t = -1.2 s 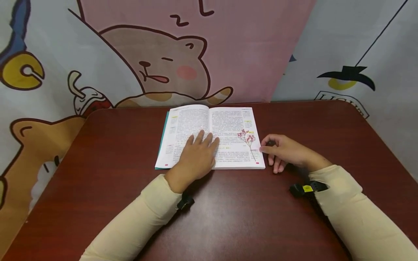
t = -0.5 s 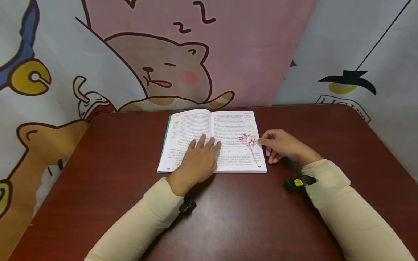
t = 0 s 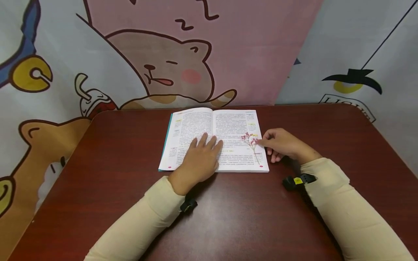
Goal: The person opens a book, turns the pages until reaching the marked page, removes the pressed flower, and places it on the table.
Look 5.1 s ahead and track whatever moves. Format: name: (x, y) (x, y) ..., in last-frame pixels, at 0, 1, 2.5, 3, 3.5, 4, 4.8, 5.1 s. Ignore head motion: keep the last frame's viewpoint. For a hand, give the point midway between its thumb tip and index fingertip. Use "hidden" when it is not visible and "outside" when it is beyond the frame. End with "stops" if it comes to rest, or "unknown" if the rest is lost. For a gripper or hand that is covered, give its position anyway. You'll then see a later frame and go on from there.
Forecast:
pink pressed flower sprig: (251, 141) (255, 142) (272, 140) (273, 140) (272, 140) (269, 135) stops
right hand: (265, 144) (266, 146) (283, 140) (285, 141) (285, 139) (274, 143) (266, 156) (267, 158)

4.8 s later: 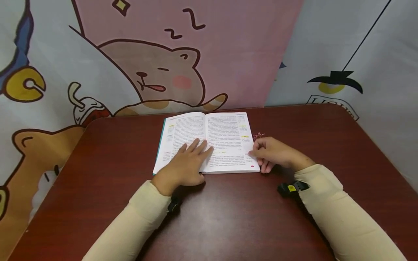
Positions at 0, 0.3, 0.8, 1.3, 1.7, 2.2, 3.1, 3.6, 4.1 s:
paperback book with white and teal cover: (206, 143) (206, 142) (206, 141) (209, 139) (211, 138) (218, 138) (224, 137) (229, 136) (230, 137)
left hand: (212, 161) (207, 161) (200, 158) (197, 154) (201, 148) (208, 131) (223, 139) (232, 148) (240, 150)

